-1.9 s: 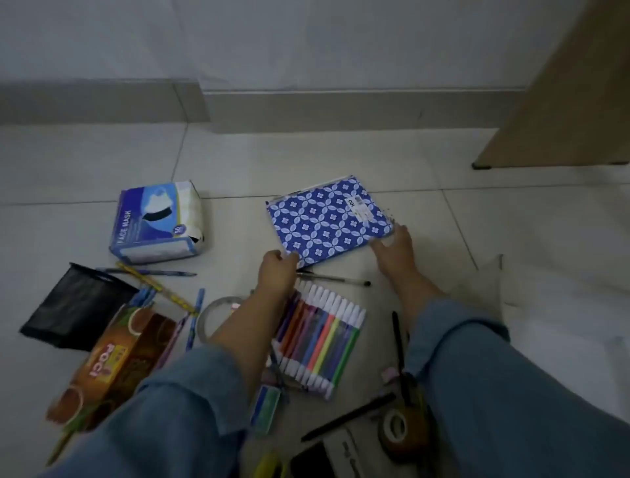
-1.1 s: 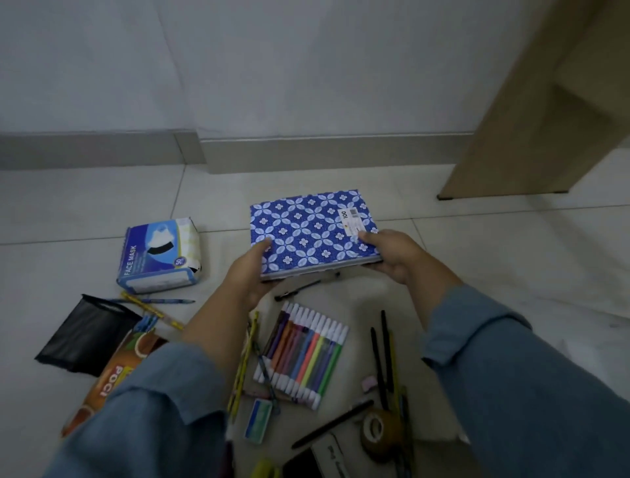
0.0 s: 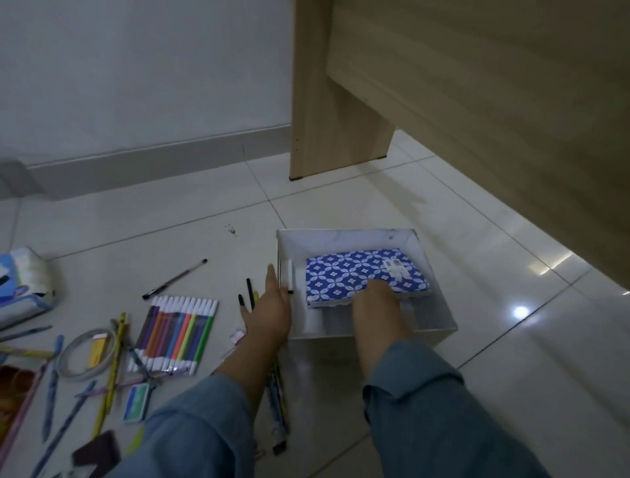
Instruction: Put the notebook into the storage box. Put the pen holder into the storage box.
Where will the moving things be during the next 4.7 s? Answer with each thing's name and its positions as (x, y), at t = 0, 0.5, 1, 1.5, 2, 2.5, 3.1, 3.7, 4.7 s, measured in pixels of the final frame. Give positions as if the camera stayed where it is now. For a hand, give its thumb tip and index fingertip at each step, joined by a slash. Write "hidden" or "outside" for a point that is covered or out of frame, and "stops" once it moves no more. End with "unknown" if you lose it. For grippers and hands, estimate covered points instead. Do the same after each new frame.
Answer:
blue patterned notebook: (365, 276) (359, 289) (364, 287) stops
black mesh pen holder: outside outside outside outside outside outside (253, 221) (310, 261) (296, 257)
left hand: (281, 284)/(268, 265) (277, 277)/(269, 263) (273, 277)/(270, 262) (224, 287)/(226, 279) outside outside (259, 230)/(206, 196) (321, 272)/(296, 253) (314, 260)/(307, 263)
right hand: (367, 292)/(361, 291) (366, 273)/(390, 269) (308, 312)/(320, 268) (269, 250)/(268, 243) (129, 353)/(129, 337) (141, 350)/(143, 333) (306, 257)/(307, 245) (349, 283)/(357, 268) (349, 282)/(355, 270)

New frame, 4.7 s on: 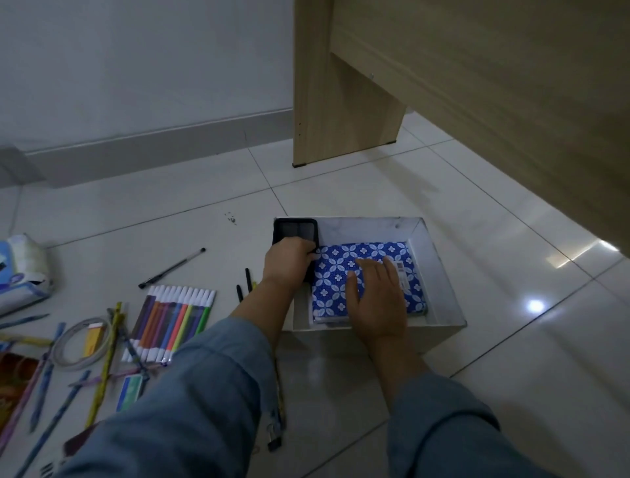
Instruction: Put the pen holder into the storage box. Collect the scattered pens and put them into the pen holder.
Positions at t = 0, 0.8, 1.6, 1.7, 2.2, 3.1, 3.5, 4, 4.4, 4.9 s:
bunch of yellow and blue pencils: hidden hidden (265, 302) (270, 307) (250, 325) (257, 337) (239, 326) (200, 307) (196, 305) (161, 319)
left hand: (313, 250)/(307, 253) (186, 293)/(187, 280) (89, 384)/(67, 379) (103, 386)/(63, 398) (85, 407)/(82, 404) (95, 342)/(107, 358) (79, 337)/(94, 360) (130, 334)/(149, 341) (179, 325)/(187, 337) (116, 296)/(132, 310)
right hand: (350, 274)/(357, 260) (210, 279)/(208, 278) (248, 327)/(264, 315) (247, 330)/(265, 319) (242, 339)/(255, 330) (246, 348)/(253, 351) (215, 310)/(200, 315) (172, 278)/(163, 296) (178, 271)/(163, 292) (155, 296)/(159, 318)

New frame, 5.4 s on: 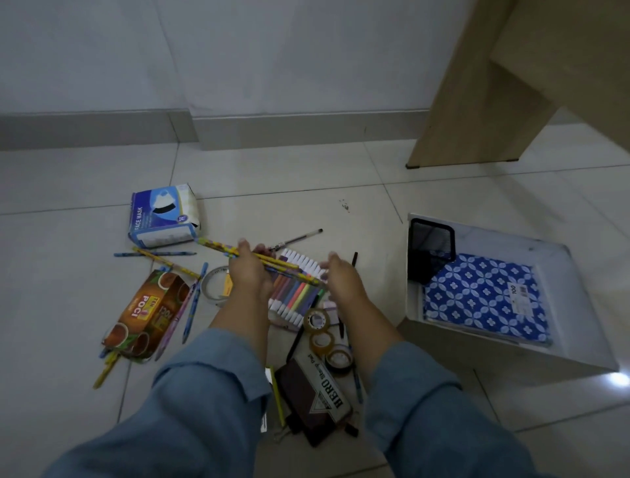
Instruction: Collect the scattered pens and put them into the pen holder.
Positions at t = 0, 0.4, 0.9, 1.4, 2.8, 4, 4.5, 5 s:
bunch of yellow and blue pencils: (264, 261) (284, 230) (395, 235) (462, 233) (449, 233) stops
bunch of black pens and pencils: (349, 293) (349, 293) (349, 293) (349, 293) (348, 291) (349, 275) (346, 269) (319, 267)
left hand: (242, 240)/(255, 246) (292, 213)/(295, 228) (417, 242)/(400, 249) (403, 260)/(401, 238) (303, 315)/(297, 319) (257, 293)/(250, 298) (243, 260)/(241, 264) (311, 273)/(316, 283)
right hand: (331, 253)/(317, 269) (342, 219)/(321, 238) (407, 190)/(403, 193) (487, 196)/(476, 206) (351, 316)/(351, 313) (356, 286)/(360, 289) (341, 271)/(340, 280) (306, 262)/(306, 274)

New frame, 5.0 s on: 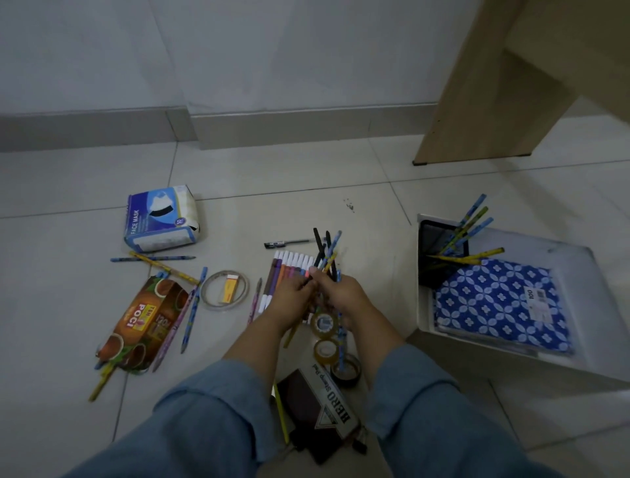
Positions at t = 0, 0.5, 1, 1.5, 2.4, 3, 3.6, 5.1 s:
bunch of black pens and pencils: (324, 276) (353, 265) (348, 252) (313, 279) (405, 189) (426, 227) stops
left hand: (315, 279)/(321, 289) (304, 259)/(322, 286) (295, 267)/(331, 265) (311, 236)/(322, 239) (410, 147)/(417, 179) (464, 222)/(441, 217) (325, 250)/(322, 250) (186, 325)/(185, 322)
right hand: (310, 267)/(310, 281) (349, 244)/(345, 253) (335, 244)/(333, 250) (300, 274)/(303, 292) (568, 197)/(546, 185) (473, 242)/(461, 247) (372, 190)/(358, 185) (187, 276)/(190, 271)

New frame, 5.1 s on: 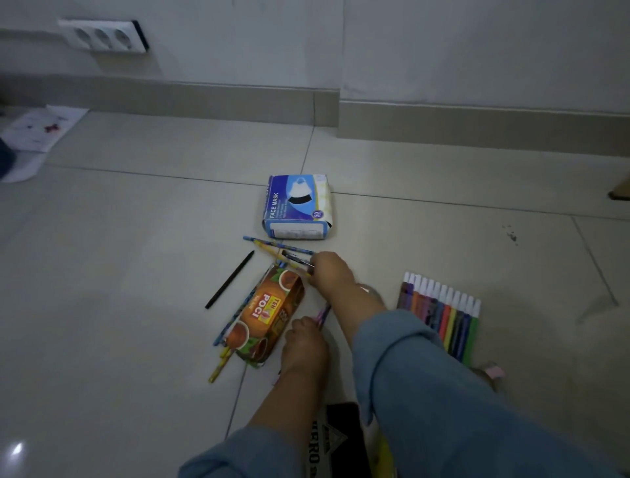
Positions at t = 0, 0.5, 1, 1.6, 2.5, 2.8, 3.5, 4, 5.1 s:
pink and blue pencils: (317, 323) (339, 278) outside outside outside outside stops
yellow pencil and black-capped pen: (290, 260) (386, 231) outside outside outside outside stops
bunch of blue and yellow pencils with black pen: (229, 333) (229, 333) (229, 333) (229, 333) (229, 333) (229, 333) (229, 333) (261, 291) (232, 227)
left hand: (308, 332)/(304, 324) (346, 286)/(340, 292) outside outside outside (471, 287)/(468, 270) (208, 345)/(204, 320) (253, 306)/(247, 294) (240, 236)/(237, 243)
right hand: (313, 275)/(314, 268) (388, 256)/(388, 264) outside outside outside (590, 276)/(581, 251) (337, 321)/(328, 313) (292, 252)/(290, 241) (324, 258)/(318, 257)

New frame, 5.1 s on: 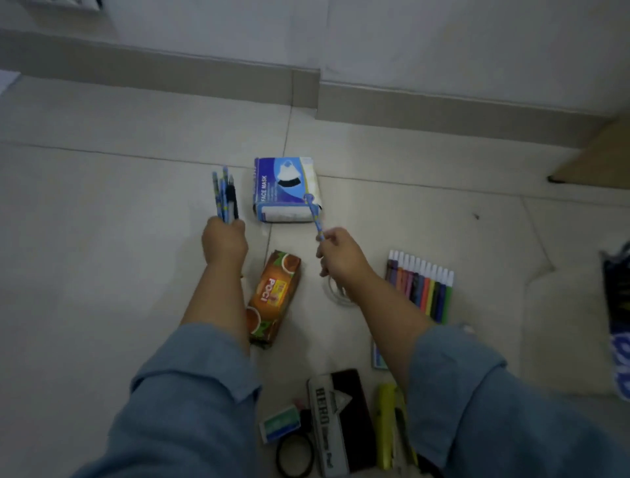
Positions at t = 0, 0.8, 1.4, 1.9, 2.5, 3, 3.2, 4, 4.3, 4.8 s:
bunch of blue and yellow pencils with black pen: (226, 212) (529, 316) outside outside outside outside outside outside stops
left hand: (237, 221)/(233, 228) (546, 335)/(526, 347) (524, 261)/(535, 267) (600, 345)/(605, 309) (614, 349)/(605, 309) outside/(620, 185) outside outside outside/(622, 237) (375, 311)/(370, 295)
right hand: (323, 240)/(317, 239) (518, 278)/(508, 287) outside outside outside outside outside outside outside (484, 329)/(475, 315)

